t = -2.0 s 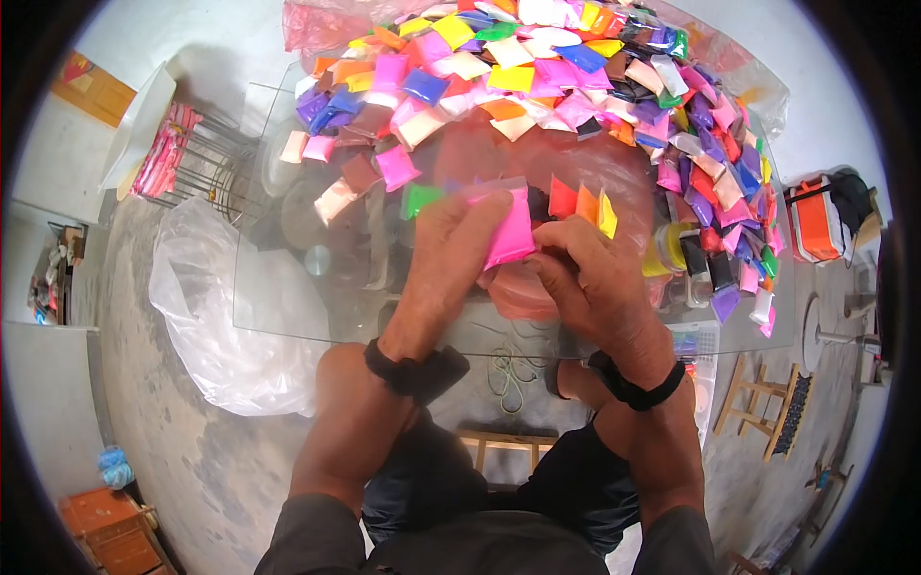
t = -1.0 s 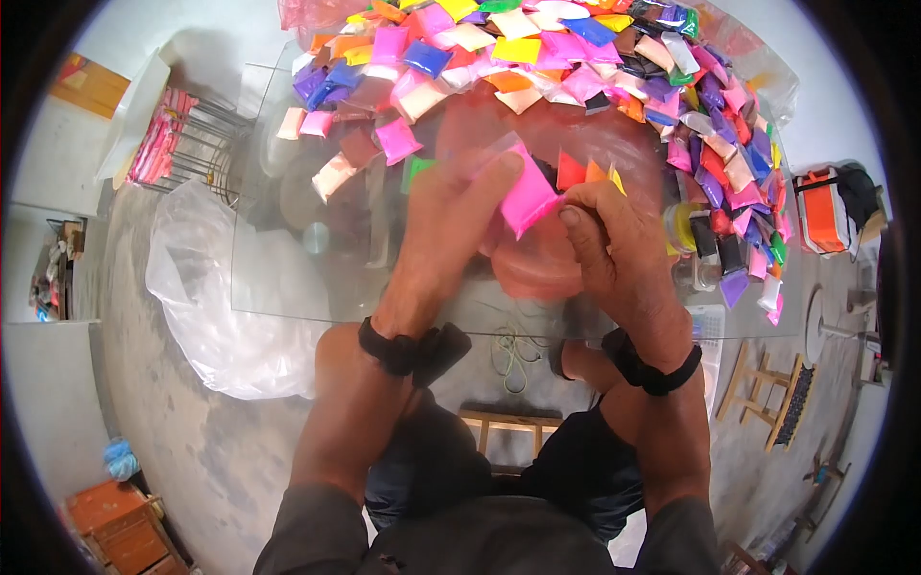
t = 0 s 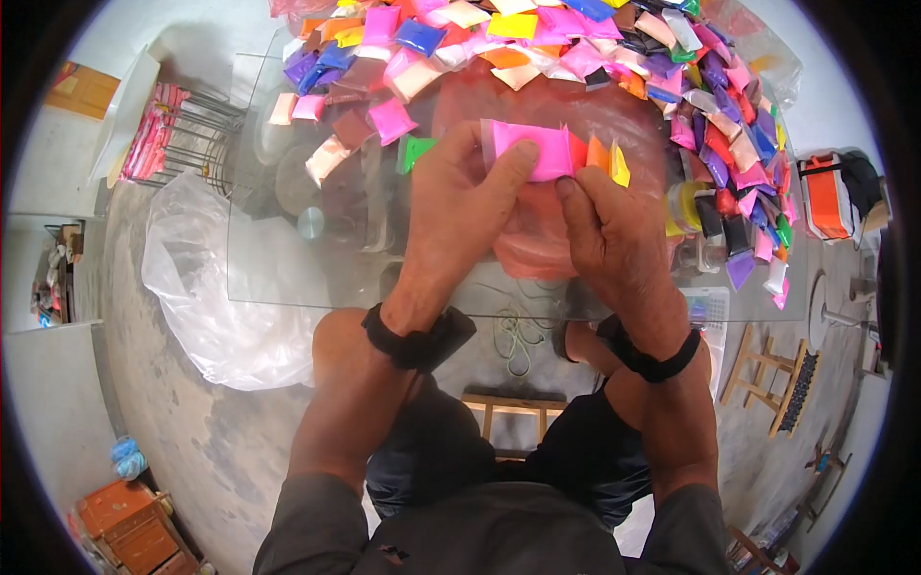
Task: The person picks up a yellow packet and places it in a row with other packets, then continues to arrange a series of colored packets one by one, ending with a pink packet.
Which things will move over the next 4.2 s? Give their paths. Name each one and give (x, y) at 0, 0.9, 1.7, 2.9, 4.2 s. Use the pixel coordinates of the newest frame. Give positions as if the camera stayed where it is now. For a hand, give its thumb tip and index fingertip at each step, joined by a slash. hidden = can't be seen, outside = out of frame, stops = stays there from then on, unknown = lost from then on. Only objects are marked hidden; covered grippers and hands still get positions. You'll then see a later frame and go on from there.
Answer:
hot pink packet: (532, 149) (569, 210) (569, 210) (653, 175) (636, 175)
left hand: (528, 142)/(523, 137) (573, 217)/(554, 211) (578, 212)/(553, 209) (596, 249)/(585, 223) (602, 249)/(580, 239)
right hand: (570, 188)/(585, 202) (641, 163)/(637, 180) (572, 231)/(582, 212) (640, 193)/(658, 179) (632, 194)/(643, 170)

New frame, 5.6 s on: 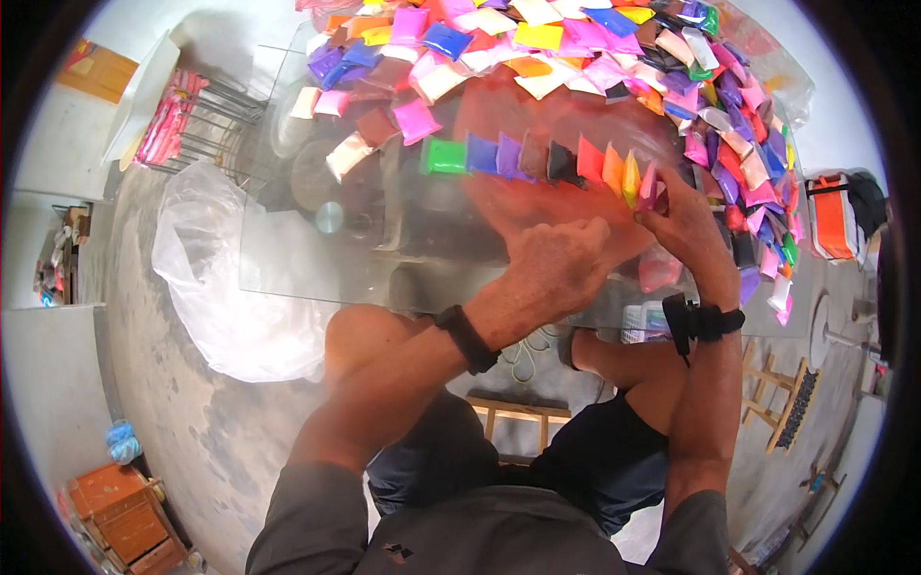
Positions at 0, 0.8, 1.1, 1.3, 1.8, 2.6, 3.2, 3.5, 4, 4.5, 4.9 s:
left hand: (608, 258)/(590, 241) (604, 259)/(591, 240) (603, 261)/(593, 238) (604, 261)/(593, 240) (608, 258)/(591, 243) (605, 259)/(584, 243) (604, 257)/(583, 244) (601, 259)/(582, 245) (598, 259)/(579, 243) (594, 255)/(576, 238) (589, 253)/(580, 229)
right hand: (643, 209)/(651, 175) (643, 213)/(651, 179) (644, 213)/(652, 178) (644, 215)/(652, 178) (641, 214)/(647, 175) (642, 214)/(650, 183) (642, 216)/(648, 184) (641, 217)/(646, 183) (642, 219)/(650, 190) (651, 218)/(650, 178) (663, 207)/(667, 175)

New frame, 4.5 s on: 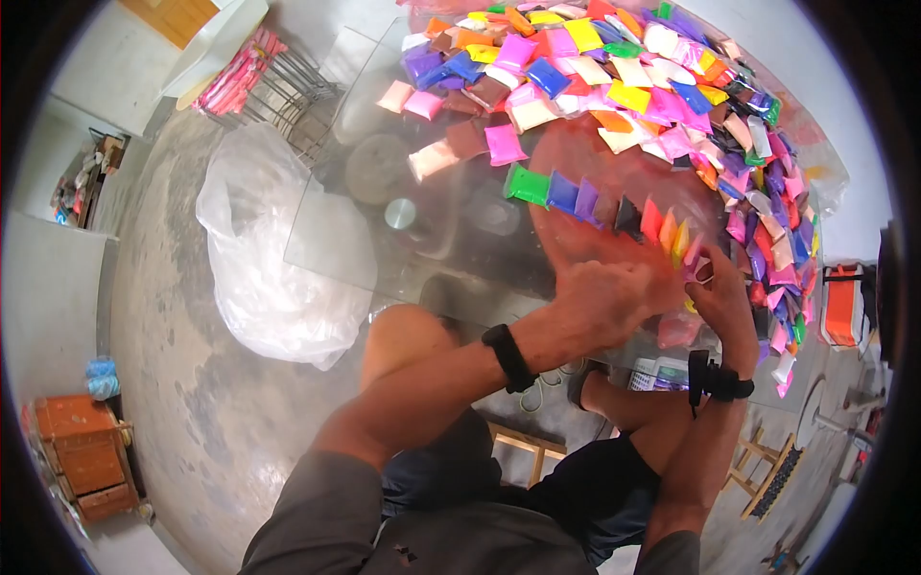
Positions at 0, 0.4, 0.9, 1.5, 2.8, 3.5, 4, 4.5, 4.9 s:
light pink packet: (734, 178) (734, 178) (734, 178) (734, 178) (734, 178) (735, 178) (740, 184) (743, 196) (745, 206)
right hand: (690, 280)/(696, 245) (702, 273)/(711, 245) (703, 277)/(714, 246) (706, 273)/(718, 247) (743, 199)/(737, 203) (742, 189)/(733, 197) (750, 195)/(742, 199) (756, 209)/(748, 210) (759, 218)/(752, 222)

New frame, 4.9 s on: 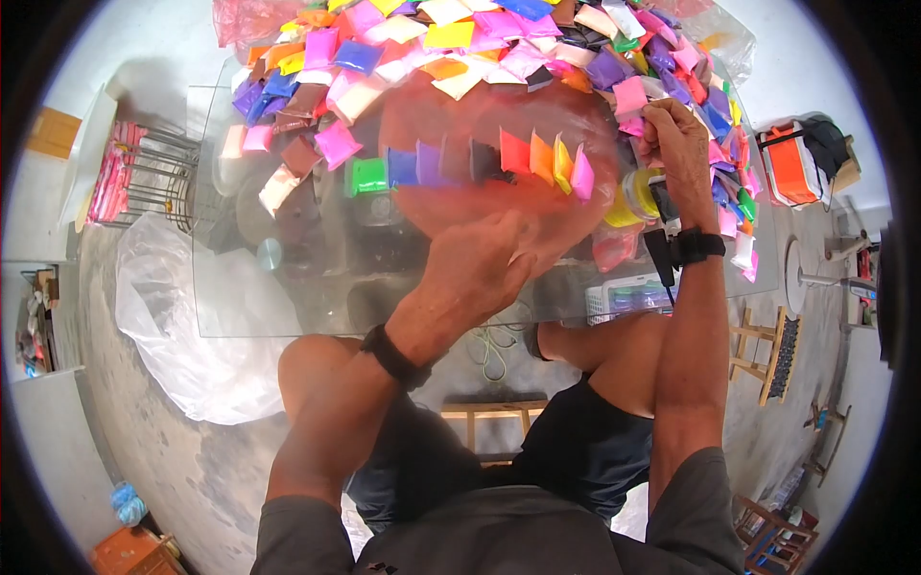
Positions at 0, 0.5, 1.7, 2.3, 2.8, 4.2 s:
light pink packet: (629, 96) (638, 103) (491, 185) (468, 199) (469, 183) (453, 182)
left hand: (528, 254)/(519, 232) (541, 233)/(535, 207) (478, 160)/(487, 165) (436, 147)/(459, 176) (448, 149)/(470, 167) (404, 134)/(452, 179)
right hand: (650, 103)/(643, 111) (669, 113)/(662, 117) (510, 180)/(516, 178) (465, 199)/(481, 211) (484, 160)/(496, 187) (484, 148)/(497, 187)

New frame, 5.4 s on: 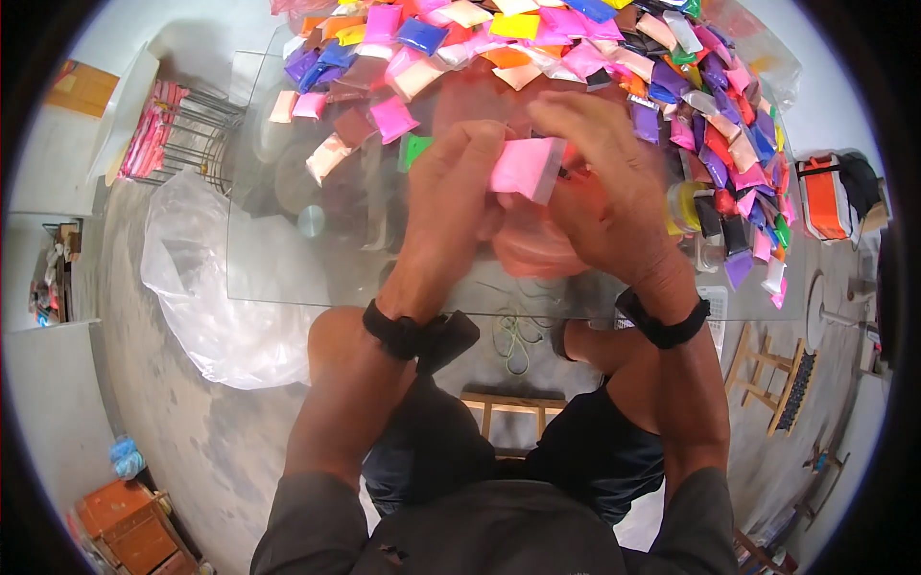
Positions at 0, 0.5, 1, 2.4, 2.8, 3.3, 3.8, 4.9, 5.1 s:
light pink packet: (524, 167) (555, 143) (538, 177) (549, 168) (546, 169) (546, 172) (545, 169) (559, 166) (573, 153)
left hand: (489, 122)/(513, 132) (477, 115)/(510, 130) (521, 131)/(536, 157) (507, 127)/(533, 167) (512, 129)/(531, 155) (511, 125)/(534, 162) (502, 122)/(527, 150) (505, 126)/(533, 133) (516, 132)/(539, 132)
right hand: (554, 151)/(557, 123) (565, 163)/(575, 137) (549, 148)/(540, 161) (586, 128)/(554, 137) (581, 133)/(555, 139) (581, 133)/(558, 135) (603, 126)/(573, 121) (588, 140)/(559, 149) (605, 129)/(576, 133)

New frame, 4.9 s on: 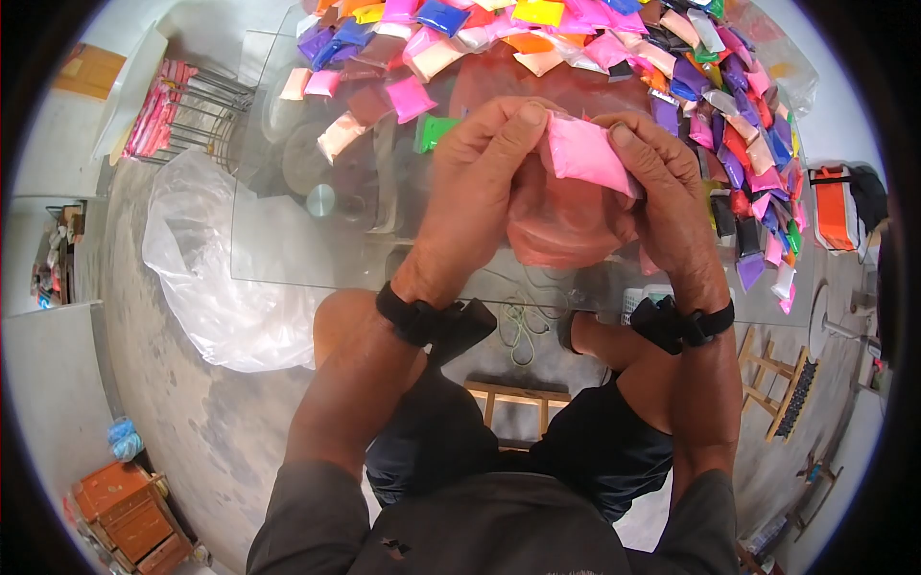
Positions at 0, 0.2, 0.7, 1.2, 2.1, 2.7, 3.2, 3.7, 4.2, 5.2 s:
light pink packet: (587, 152) (601, 140) (604, 137) (595, 193) (584, 167) (582, 163) (585, 158) (589, 160) (596, 179) (585, 200)
left hand: (535, 107)/(562, 117) (546, 114)/(567, 116) (564, 135)/(585, 121) (512, 103)/(526, 100) (574, 151)/(576, 149) (574, 150)/(579, 148) (574, 153)/(579, 150) (559, 137)/(573, 133) (554, 126)/(573, 138) (568, 177)/(570, 159)
right hand: (617, 128)/(587, 135) (634, 118)/(604, 121) (638, 117)/(606, 112) (611, 163)/(611, 157) (602, 155)/(594, 161) (590, 168)/(587, 174) (599, 157)/(594, 173) (610, 144)/(596, 160) (615, 158)/(606, 178) (585, 194)/(605, 196)

